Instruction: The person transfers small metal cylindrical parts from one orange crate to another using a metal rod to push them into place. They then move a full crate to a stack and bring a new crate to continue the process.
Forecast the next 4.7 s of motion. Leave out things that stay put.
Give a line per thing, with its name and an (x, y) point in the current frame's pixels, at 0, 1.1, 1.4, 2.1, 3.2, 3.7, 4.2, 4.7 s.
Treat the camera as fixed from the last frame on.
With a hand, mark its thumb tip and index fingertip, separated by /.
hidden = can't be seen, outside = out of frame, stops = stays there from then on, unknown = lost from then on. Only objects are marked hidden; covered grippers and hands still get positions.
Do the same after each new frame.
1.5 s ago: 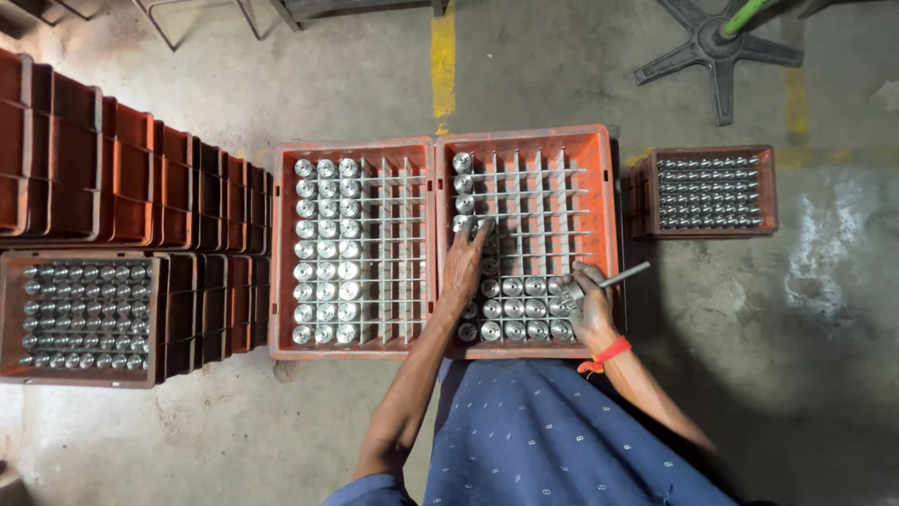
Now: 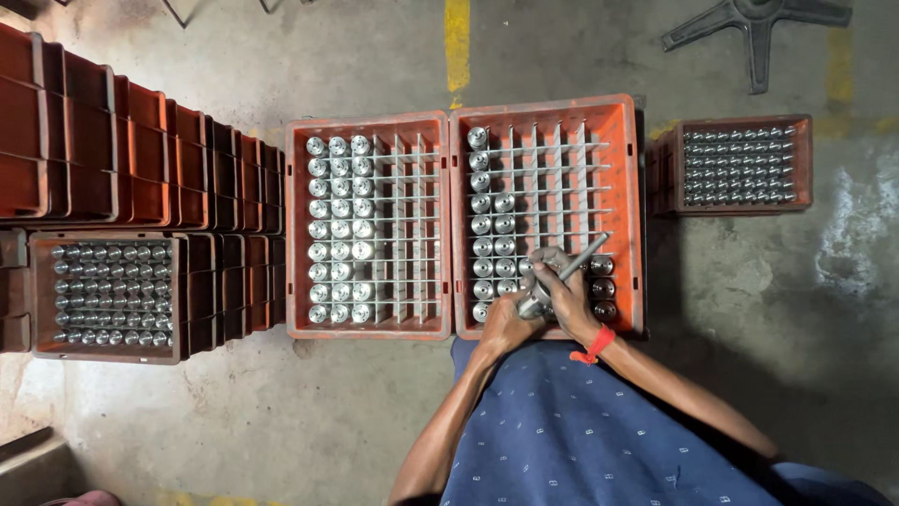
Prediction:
metal rod tool with pronged head: (569, 270) (610, 294) (580, 287) (565, 267) (625, 291) (593, 290) (562, 288) (571, 270)
small metal cylindrical part: (531, 305) (494, 192) stops
small metal cylindrical part: (361, 291) (344, 312) (340, 317) (520, 305) (494, 172) stops
small metal cylindrical part: (361, 313) (361, 313) (361, 313) (361, 313) (361, 313) (356, 327) (394, 279) (522, 300)
left hand: (545, 321)/(541, 304) (389, 279)/(375, 261) (366, 304)/(348, 298) (532, 314)/(517, 293) (468, 219)/(470, 198) (373, 317)/(353, 323) (425, 272)/(420, 287) (531, 308)/(513, 286)
right hand: (535, 266)/(532, 260) (581, 277)/(581, 269) (553, 278)/(549, 271) (535, 263)/(532, 254) (597, 276)/(598, 267) (562, 282)/(558, 277) (533, 291)/(527, 283) (537, 260)/(535, 253)

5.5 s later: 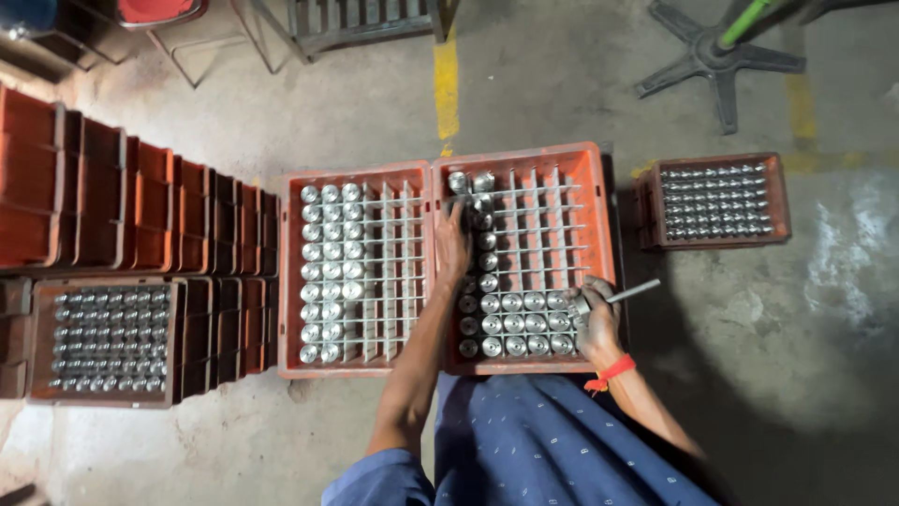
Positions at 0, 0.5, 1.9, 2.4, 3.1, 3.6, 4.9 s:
metal rod tool with pronged head: (612, 298) (594, 311) (613, 307) (641, 314) (576, 334) (550, 338) (640, 294)
small metal cylindrical part: (330, 353) (324, 355) (573, 350) (507, 283) stops
small metal cylindrical part: (309, 353) (309, 353) (309, 353) (309, 353) (314, 357) (341, 346) (533, 285)
left hand: (464, 207)/(467, 187) (330, 353)/(319, 337) (593, 367)/(570, 348) (493, 318)/(501, 287) (323, 354)/(304, 347) (370, 335)/(359, 327) (516, 311)/(533, 284)
right hand: (583, 284)/(585, 275) (564, 302)/(563, 295) (584, 303)/(580, 295) (611, 304)/(608, 297) (546, 332)/(544, 325) (522, 339)/(517, 332) (611, 282)/(611, 274)

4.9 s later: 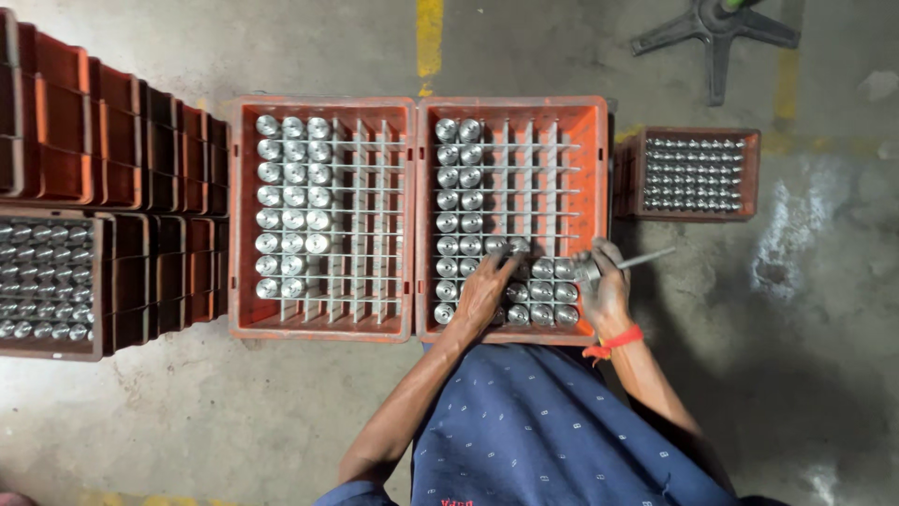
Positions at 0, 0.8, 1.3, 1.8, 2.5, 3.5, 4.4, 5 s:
metal rod tool with pronged head: (622, 264) (572, 280) (542, 264) (551, 275) (606, 275) (556, 274) (624, 252) (621, 276)
small metal cylindrical part: (292, 287) (284, 292) (469, 300) (512, 309) (540, 243) stops
small metal cylindrical part: (267, 287) (267, 287) (267, 287) (267, 287) (267, 287) (331, 276) (528, 269) (563, 243)
left hand: (495, 274)/(516, 247) (296, 294)/(267, 292) (485, 310)/(471, 290) (525, 332)/(517, 316) (443, 273)/(438, 260) (356, 269)/(350, 262) (538, 283)/(522, 249) (356, 269)/(327, 244)
right hand: (594, 250)/(595, 241) (547, 267)/(531, 284) (516, 256)/(499, 273) (523, 270)/(512, 291) (586, 259)/(583, 260) (527, 268)/(517, 279) (600, 232)/(585, 242) (601, 256)/(592, 262)

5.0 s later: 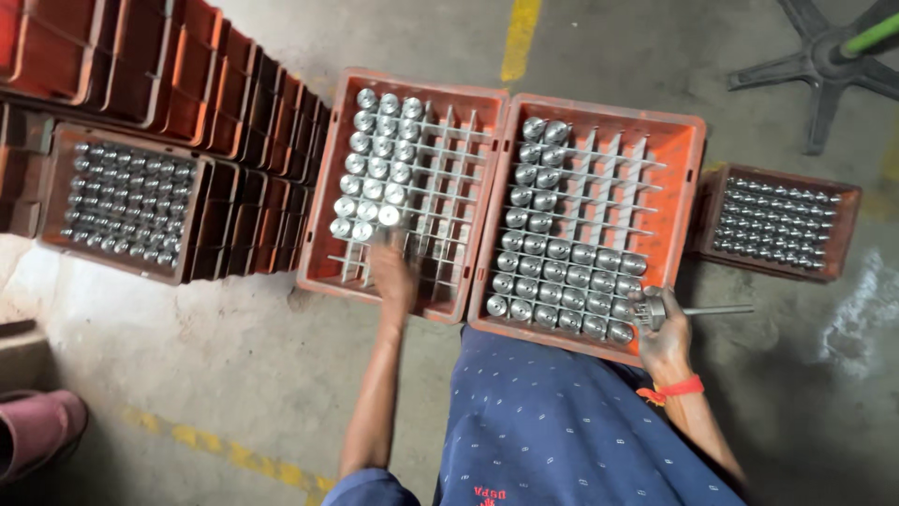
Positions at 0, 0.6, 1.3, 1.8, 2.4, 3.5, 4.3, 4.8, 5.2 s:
metal rod tool with pronged head: (685, 311) (634, 306) (604, 294) (662, 293) (644, 298) (609, 286) (667, 300) (649, 307) (607, 278)
small metal cylindrical part: (362, 231) (359, 245) (558, 321) (556, 230) stops
small metal cylindrical part: (340, 228) (340, 228) (340, 228) (340, 228) (340, 226) (564, 314) (586, 230) stops
small metal cylindrical part: (389, 215) (389, 215) (389, 215) (389, 215) (389, 215) (389, 215) (389, 215) (370, 217) (509, 272)
left hand: (419, 252)/(397, 223) (386, 246)/(371, 235) (569, 346)/(567, 328) (536, 244)/(561, 219) (350, 231)/(320, 209) (576, 339)/(570, 317) (453, 235)/(449, 220) (383, 227)/(358, 211) (525, 284)/(517, 260)
right hand: (667, 286)/(656, 291) (605, 291)/(594, 294) (579, 282)/(562, 300) (639, 272)/(626, 277) (621, 282)/(607, 287) (582, 276)/(570, 291) (645, 280)/(631, 283) (622, 289)/(609, 294) (580, 266)/(565, 277)

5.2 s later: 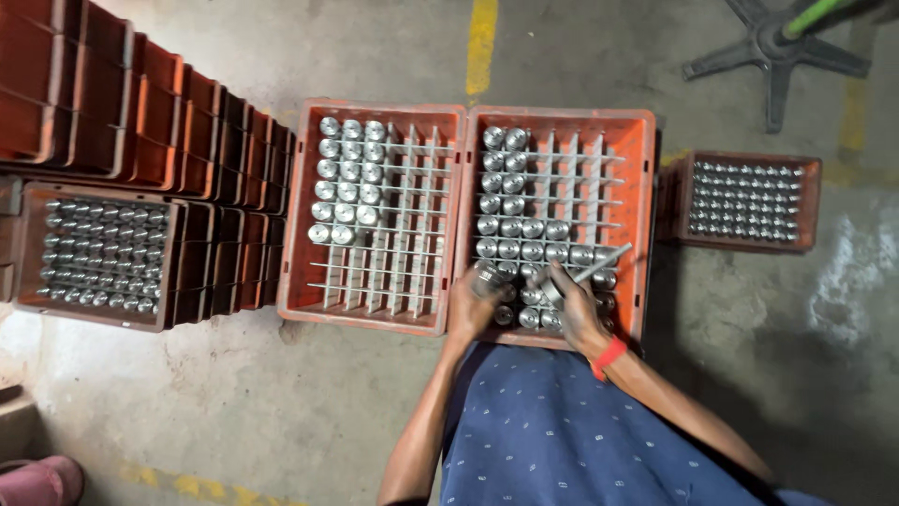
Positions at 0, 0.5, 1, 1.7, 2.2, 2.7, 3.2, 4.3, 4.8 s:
metal rod tool with pronged head: (583, 274) (577, 284) (674, 276) (639, 282) (610, 292) (581, 282) (679, 267) (642, 285) (591, 270)
small metal cylindrical part: (487, 280) (539, 317) (577, 237) (582, 231) stops
small metal cylindrical part: (341, 235) (341, 235) (341, 235) (340, 232) (349, 252) (534, 312) (566, 258) (608, 231) (608, 231)
small metal cylindrical part: (319, 233) (319, 233) (319, 233) (319, 233) (319, 233) (319, 233) (319, 233) (313, 229) (499, 288)
left hand: (505, 289)/(495, 267) (556, 337)/(550, 315) (552, 260)/(586, 228) (352, 234)/(328, 218) (383, 244)/(380, 239) (547, 327)/(538, 308) (576, 274)/(561, 245) (324, 232)/(298, 214) (515, 298)/(506, 278)
right hand: (556, 266)/(543, 278) (549, 276)/(537, 295) (653, 254)/(637, 260) (614, 265)/(601, 270) (582, 281)/(568, 288) (552, 272)/(537, 291) (657, 243)/(638, 251) (617, 267)/(605, 273) (561, 261)/(549, 273)

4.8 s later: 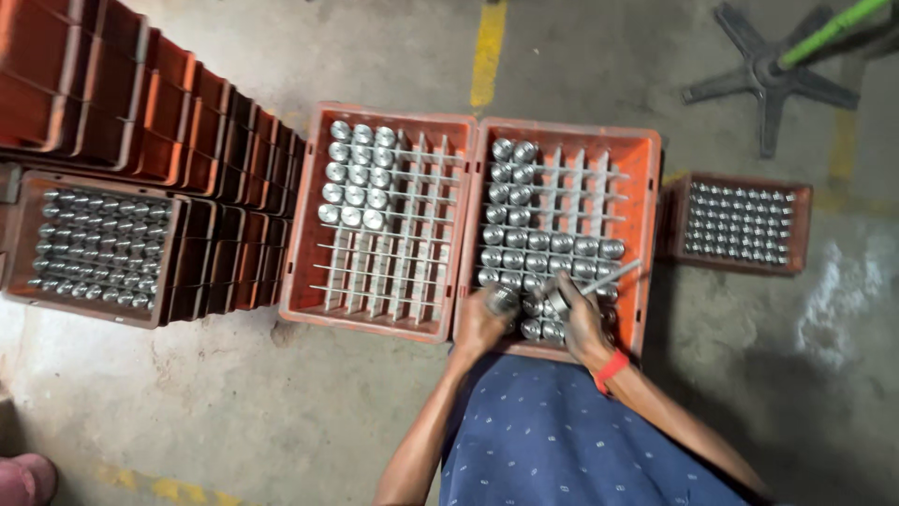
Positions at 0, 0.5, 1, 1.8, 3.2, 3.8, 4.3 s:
metal rod tool with pronged head: (593, 287) (597, 304) (594, 306) (631, 296) (580, 295) (660, 286) (641, 302)
small metal cylindrical part: (501, 301) (543, 328) (547, 328) (541, 219) stops
small metal cylindrical part: (374, 219) (374, 219) (374, 219) (374, 219) (532, 319) (564, 237) (563, 222)
left hand: (516, 311)/(508, 290) (542, 352)/(542, 334) (549, 354)/(544, 344) (501, 243)/(506, 222) (543, 333)/(537, 299) (551, 252)/(559, 216) (408, 224)/(394, 212)
right hand: (563, 276)/(550, 287) (568, 288)/(556, 302) (560, 293)/(546, 314) (605, 279)/(591, 287) (550, 281)/(536, 299) (636, 264)/(621, 272) (616, 282)/(606, 285)

